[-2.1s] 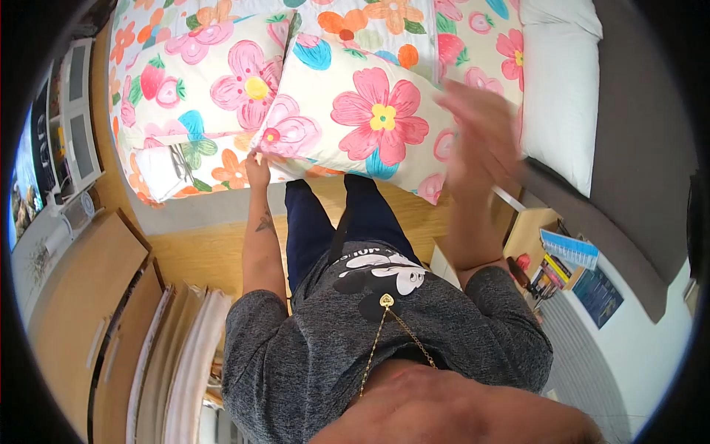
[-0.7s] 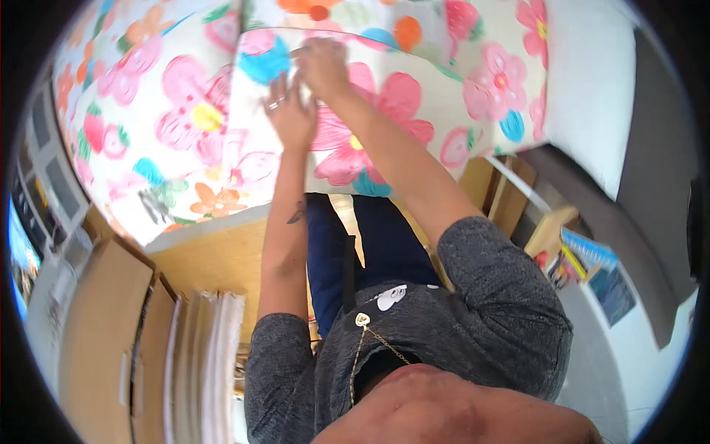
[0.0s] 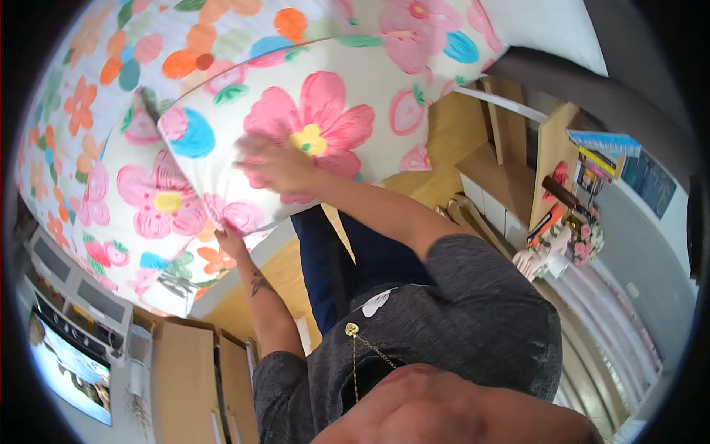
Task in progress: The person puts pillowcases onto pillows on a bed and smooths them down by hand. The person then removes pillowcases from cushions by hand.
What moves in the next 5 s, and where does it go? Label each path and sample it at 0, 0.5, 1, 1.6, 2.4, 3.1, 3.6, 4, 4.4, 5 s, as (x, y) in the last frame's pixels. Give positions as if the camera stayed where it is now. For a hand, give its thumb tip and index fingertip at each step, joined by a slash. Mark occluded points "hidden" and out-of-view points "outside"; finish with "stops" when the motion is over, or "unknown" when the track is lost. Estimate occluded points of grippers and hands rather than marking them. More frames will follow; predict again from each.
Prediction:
floral pillow with large deep-pink flower: (300, 133) (301, 126) outside (289, 365) outside (320, 189) (318, 133) (318, 123) (315, 124) (308, 124)
left hand: (222, 215)/(227, 227) (212, 219)/(215, 215) outside outside unknown
right hand: (284, 156)/(271, 146) (456, 133)/(461, 121) unknown

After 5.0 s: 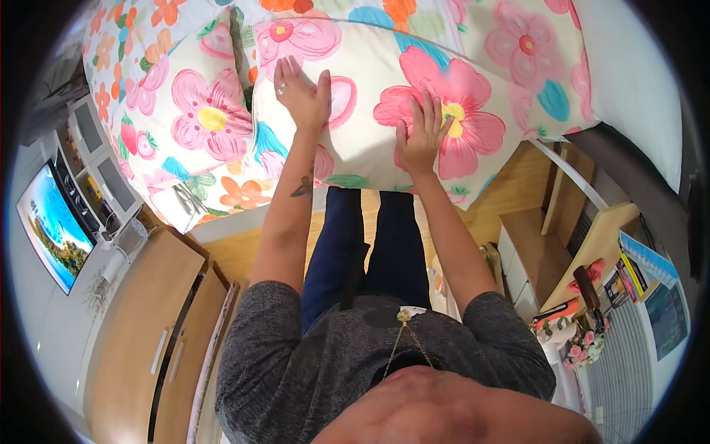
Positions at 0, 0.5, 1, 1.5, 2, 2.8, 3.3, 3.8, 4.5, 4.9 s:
left hand: (334, 71)/(295, 52) (251, 99)/(255, 98) (298, 92)/(280, 82) (245, 165)/(244, 167) (315, 154)/(287, 137) (263, 173)/(270, 170) (264, 158)/(271, 171) (265, 149)/(245, 150) (286, 116)/(269, 111) (313, 117)/(286, 107)
right hand: (402, 120)/(414, 98) (399, 117)/(410, 95) (398, 117)/(410, 94) (398, 115)/(409, 92) (396, 117)/(406, 93) (491, 155)/(504, 156) (479, 186)/(468, 178) (483, 200)/(476, 193) (489, 199)/(500, 206) (496, 179)/(496, 180)

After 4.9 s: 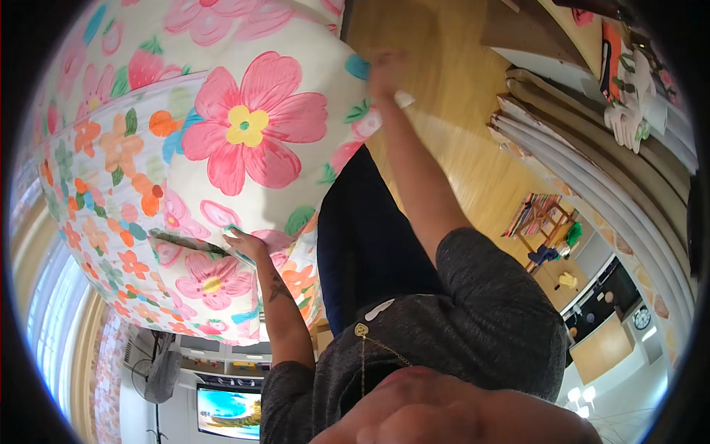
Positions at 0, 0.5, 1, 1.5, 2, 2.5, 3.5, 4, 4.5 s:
floral pillow with large deep-pink flower: (253, 150) (259, 145) (254, 153) (167, 340) (64, 99) (139, 40) hidden hidden hidden
left hand: (230, 224)/(223, 233) (233, 224)/(223, 232) (271, 264)/(290, 252) (136, 373)/(129, 355) unknown
right hand: (376, 51)/(381, 50) (325, 132)/(312, 115) (427, 104)/(419, 102) outside unknown

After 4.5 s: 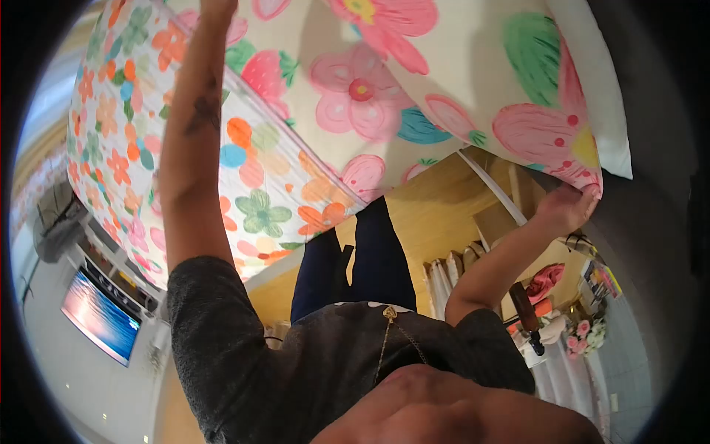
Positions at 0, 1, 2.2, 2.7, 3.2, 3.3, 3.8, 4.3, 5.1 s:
floral pillow with large deep-pink flower: (439, 42) (338, 77) stops
floral pillow with red strawberry print: (150, 242) (162, 254) (240, 258) (237, 257) (244, 250) (243, 251) (262, 234) (218, 284) (256, 227)

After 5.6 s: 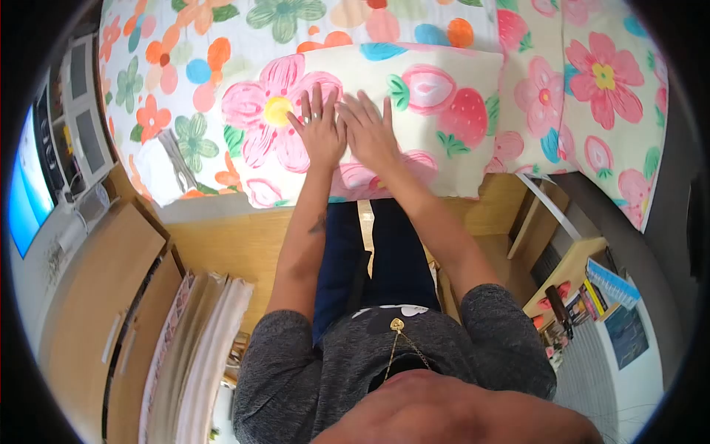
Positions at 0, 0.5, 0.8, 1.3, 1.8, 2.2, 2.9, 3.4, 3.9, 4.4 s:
left hand: (333, 118)/(315, 96) (278, 90)/(264, 81) (251, 101)/(240, 86) (374, 112)/(373, 99) (398, 185)/(400, 177) (347, 230)/(348, 234) (242, 217)/(227, 217) (242, 178)/(231, 173) (237, 100)/(224, 99) (218, 75)/(234, 72)
right hand: (362, 122)/(363, 99) (421, 102)/(430, 84) (451, 71)/(459, 56) (471, 95)/(482, 81) (469, 93)/(480, 79) (349, 220)/(340, 213) (506, 170)/(521, 161) (486, 139)/(494, 126) (324, 107)/(319, 88) (522, 120)/(528, 120)

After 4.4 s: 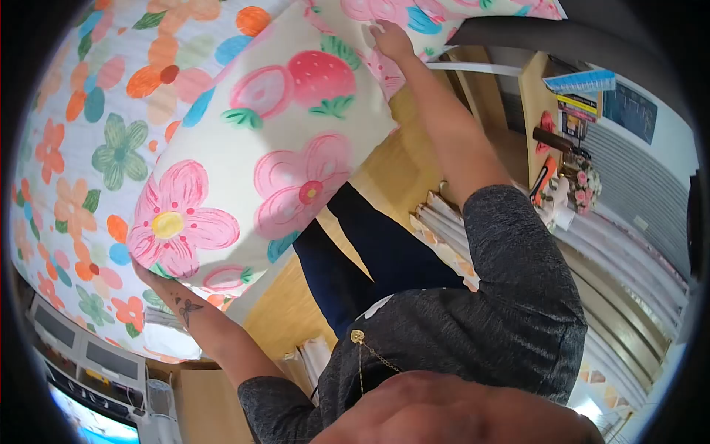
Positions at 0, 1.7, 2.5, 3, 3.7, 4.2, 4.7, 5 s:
floral pillow with red strawberry print: (266, 155) (236, 176) outside outside outside outside outside hidden
left hand: (130, 247)/(138, 231) (118, 316)/(125, 311) outside outside outside outside unknown

